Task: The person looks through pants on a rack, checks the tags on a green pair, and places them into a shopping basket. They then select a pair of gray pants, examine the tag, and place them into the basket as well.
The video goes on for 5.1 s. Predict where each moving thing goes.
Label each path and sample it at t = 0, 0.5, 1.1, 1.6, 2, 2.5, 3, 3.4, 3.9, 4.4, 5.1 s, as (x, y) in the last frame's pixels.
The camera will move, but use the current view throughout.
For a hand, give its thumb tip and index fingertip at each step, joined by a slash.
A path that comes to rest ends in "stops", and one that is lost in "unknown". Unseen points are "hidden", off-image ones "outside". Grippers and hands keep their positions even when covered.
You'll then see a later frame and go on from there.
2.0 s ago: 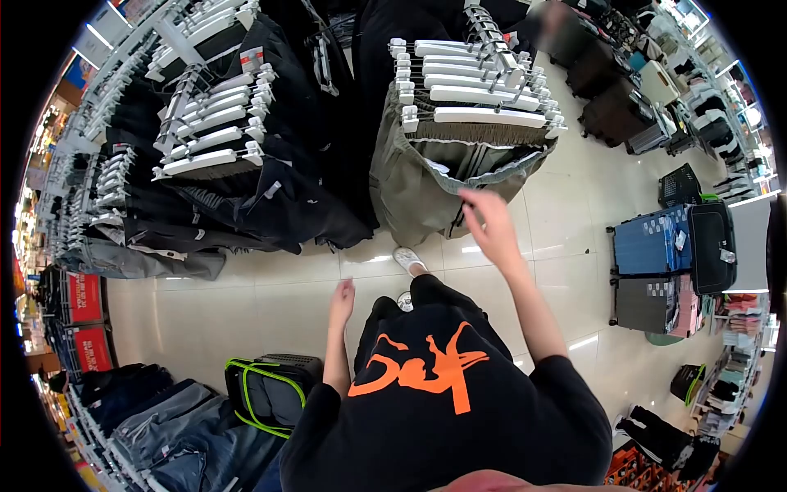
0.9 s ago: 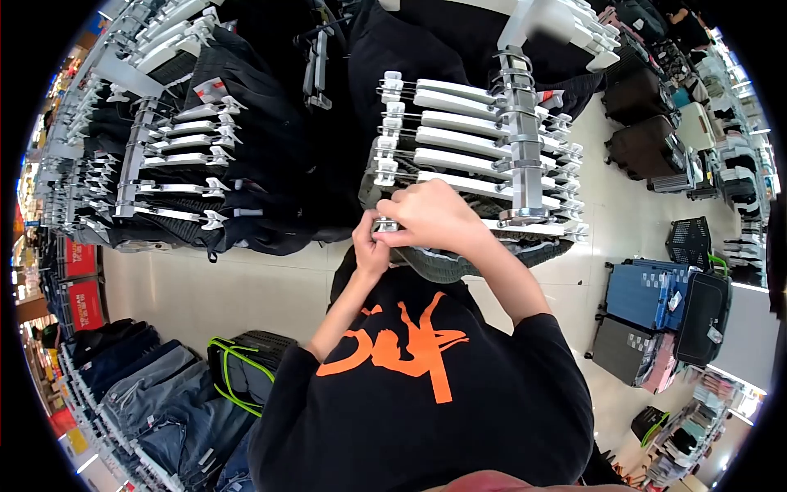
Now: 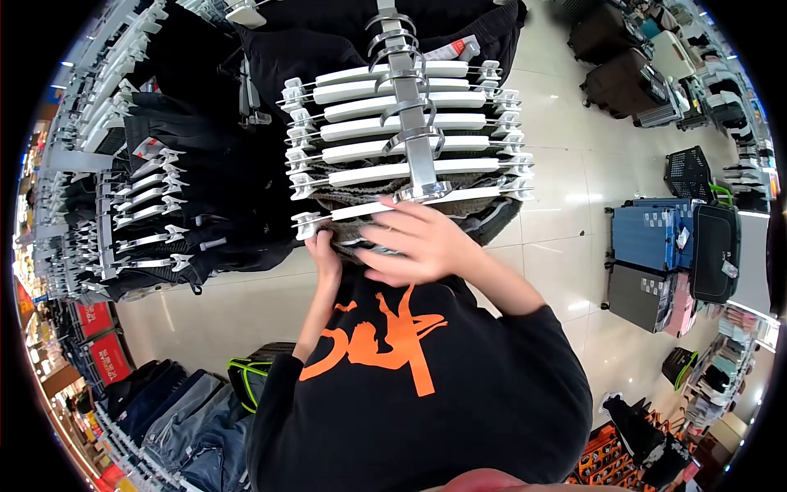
olive green drawstring pants: (424, 239) (407, 262) (360, 329) (269, 377) (244, 413) (214, 414) (210, 455) (240, 486) (212, 479) (166, 452) (152, 431)
white clip hanger: (412, 203) (396, 188) (393, 176) (362, 191) (362, 191) (362, 191) (362, 191) (362, 191) (362, 191) hidden hidden
left hand: (327, 232)/(332, 224) (325, 276)/(330, 270) (290, 340)/(294, 334) (243, 428)/(238, 417) (226, 456)/(216, 444) (225, 464)/(218, 453) (221, 490)/(216, 484) outside (205, 467)/(186, 461) (173, 452)/(165, 454) (178, 447)/(172, 438)
right hand: (373, 268)/(367, 251) (493, 211)/(507, 186) (487, 216)/(494, 206) (288, 274)/(272, 241) (225, 309)/(222, 311) (145, 342)/(144, 341) (147, 389)/(146, 389) (204, 435)/(207, 441) (200, 460)/(190, 462) (157, 429)/(146, 412) (139, 434)/(129, 427)

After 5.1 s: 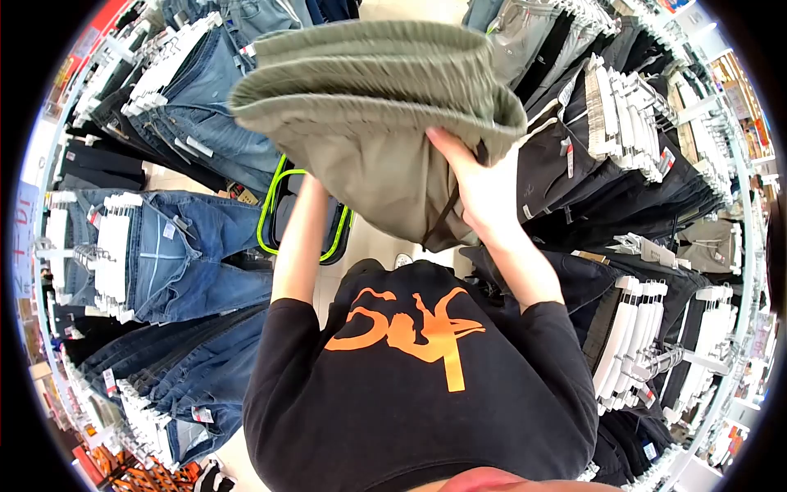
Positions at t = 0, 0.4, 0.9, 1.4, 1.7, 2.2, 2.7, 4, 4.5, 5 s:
olive green drawstring pants: (387, 129) (427, 198) (397, 293) (421, 282) (412, 276) (376, 161) (323, 86) (309, 183) (310, 203) (306, 208)
right hand: (430, 133)/(454, 94) (482, 101)/(476, 102) (473, 274)/(474, 264) (470, 309)/(473, 289) (468, 289)/(476, 272) (421, 100)/(427, 86) (335, 34)/(337, 30) (308, 204)/(307, 202) (308, 243)/(306, 242) (302, 253)/(299, 251)

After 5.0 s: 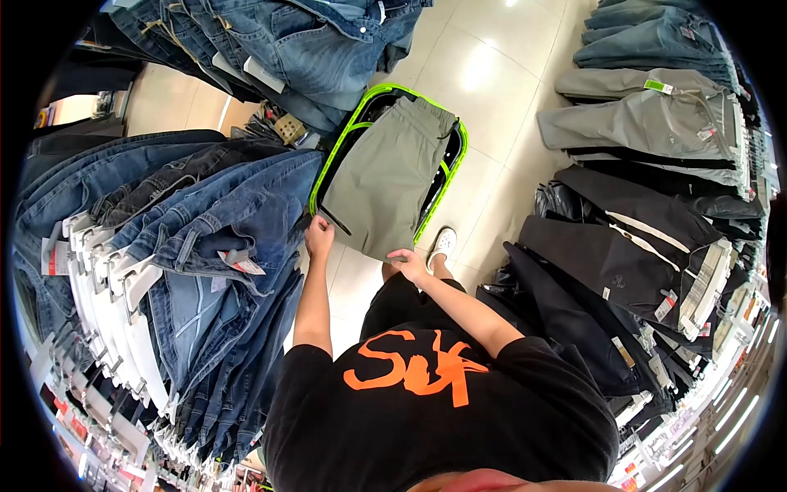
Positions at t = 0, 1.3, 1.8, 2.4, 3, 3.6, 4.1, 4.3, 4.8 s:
olive green drawstring pants: (386, 177) (632, 148) stops
gray drawstring pants: (637, 125) (637, 125) (637, 125) (637, 125) (637, 125) (637, 125) (638, 99) (629, 104) (620, 104)
green and white hang tag: (658, 86) (658, 86) (658, 86) (658, 86) (658, 86) (658, 86) (658, 86) (659, 80) (660, 66)
left hand: (330, 225)/(325, 224) (350, 259)/(349, 249) (391, 235)/(393, 228) (543, 242)/(543, 238) (486, 132)/(478, 131) (655, 80)/(654, 78) (707, 82)/(713, 89) (685, 90)/(690, 95) (679, 77)/(676, 76)
right hand: (392, 262)/(388, 257) (430, 273)/(423, 262) (512, 269)/(510, 258) (536, 307)/(534, 306) (586, 227)/(583, 227) (731, 135)/(734, 130) (702, 112)/(703, 114) (696, 107)/(697, 111) (695, 109)/(693, 115)

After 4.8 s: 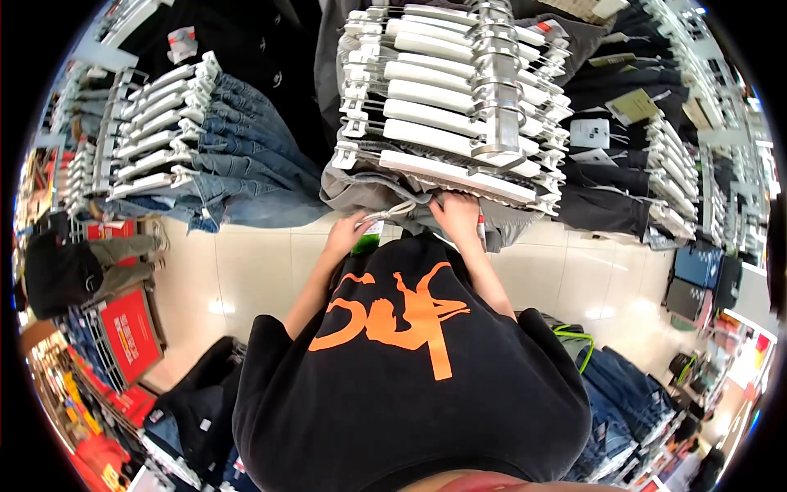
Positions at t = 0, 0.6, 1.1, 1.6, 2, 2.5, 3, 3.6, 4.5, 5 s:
gray drawstring pants: (412, 203) (424, 193) (415, 184) (398, 182) (393, 188) (390, 189) (393, 188) (417, 190) (416, 179) (420, 178)
green and white hang tag: (368, 239) (415, 262) (444, 272) (446, 249) hidden hidden hidden (448, 288) (464, 278) (447, 284)
left hand: (373, 224)/(367, 218) (431, 224)/(433, 222) (454, 251)/(448, 230) (451, 244)/(452, 216) (489, 258)/(488, 233) (477, 253)/(479, 239) (481, 264)/(485, 250) (461, 273)/(469, 240) (455, 252)/(467, 234) (441, 248)/(446, 226)
right hand: (432, 202)/(442, 199) (460, 220)/(470, 214) (499, 250)/(507, 242) (485, 259)/(478, 252) (489, 281)/(481, 260) (489, 281)/(481, 261) (488, 285)/(481, 270) (485, 268)/(479, 258) (471, 315)/(456, 295) (458, 316)/(448, 299)

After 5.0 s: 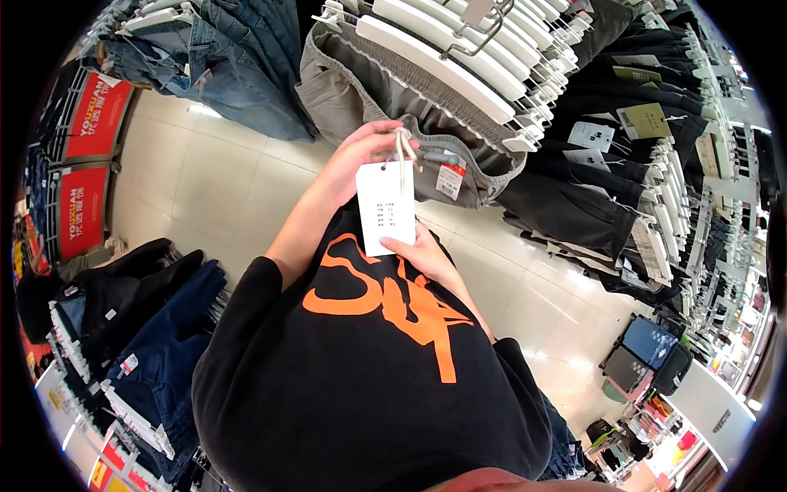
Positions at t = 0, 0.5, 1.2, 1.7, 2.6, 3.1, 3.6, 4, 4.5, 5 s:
gray drawstring pants: (403, 121) (403, 119) (384, 110) (343, 97) (348, 104) (353, 95) (360, 116) (344, 124) (340, 136) (346, 114)
green and white hang tag: (386, 208) (372, 208) (349, 200) (305, 186) (278, 207) (284, 169) (290, 167) hidden hidden hidden
left hand: (390, 137)/(405, 123) (376, 157)/(378, 132) (341, 138)/(363, 135) (321, 143)/(336, 143) (282, 177)/(302, 160) (293, 163)/(299, 149) (284, 164)/(299, 152) (305, 129)/(309, 91) (296, 144)/(304, 91) (313, 93)/(298, 41)
right hand: (384, 240)/(380, 218) (375, 241)/(372, 214) (349, 229)/(350, 212) (314, 185)/(320, 172) (292, 178)/(277, 176) (365, 176)/(373, 170) (308, 155)/(318, 120) (285, 173)/(288, 137) (288, 196)/(290, 159) (306, 177)/(318, 146)

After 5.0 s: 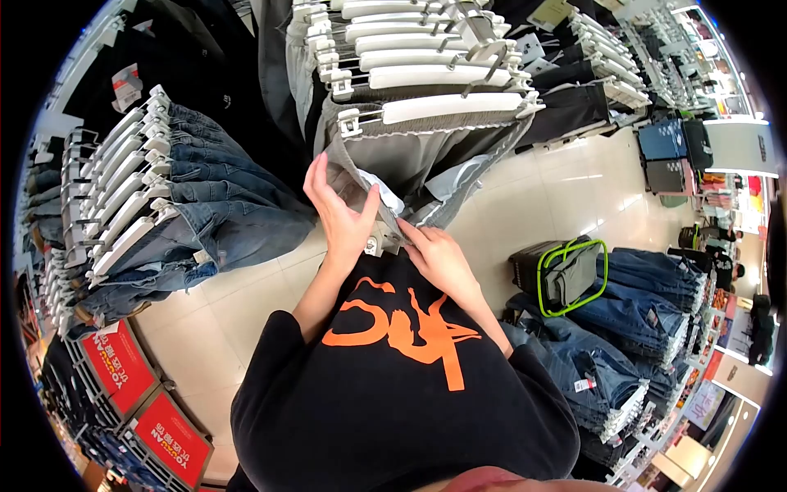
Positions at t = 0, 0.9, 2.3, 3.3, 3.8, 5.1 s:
gray drawstring pants: (412, 182) (440, 150) (439, 163) (444, 162) (445, 161) (470, 144)
white clip hanger: (451, 106) (451, 106) (451, 106) (451, 100) (452, 99) (432, 111)
left hand: (374, 186)/(323, 156) (342, 150)/(320, 136) (342, 148)/(344, 150) (349, 144)/(342, 140) (354, 145)/(344, 141) (336, 149)/(329, 144)
right hand: (413, 248)/(404, 220) (487, 155)/(475, 150) (465, 183)/(455, 179) (358, 145)/(366, 115) (362, 145)/(372, 118) (541, 101)/(542, 79)

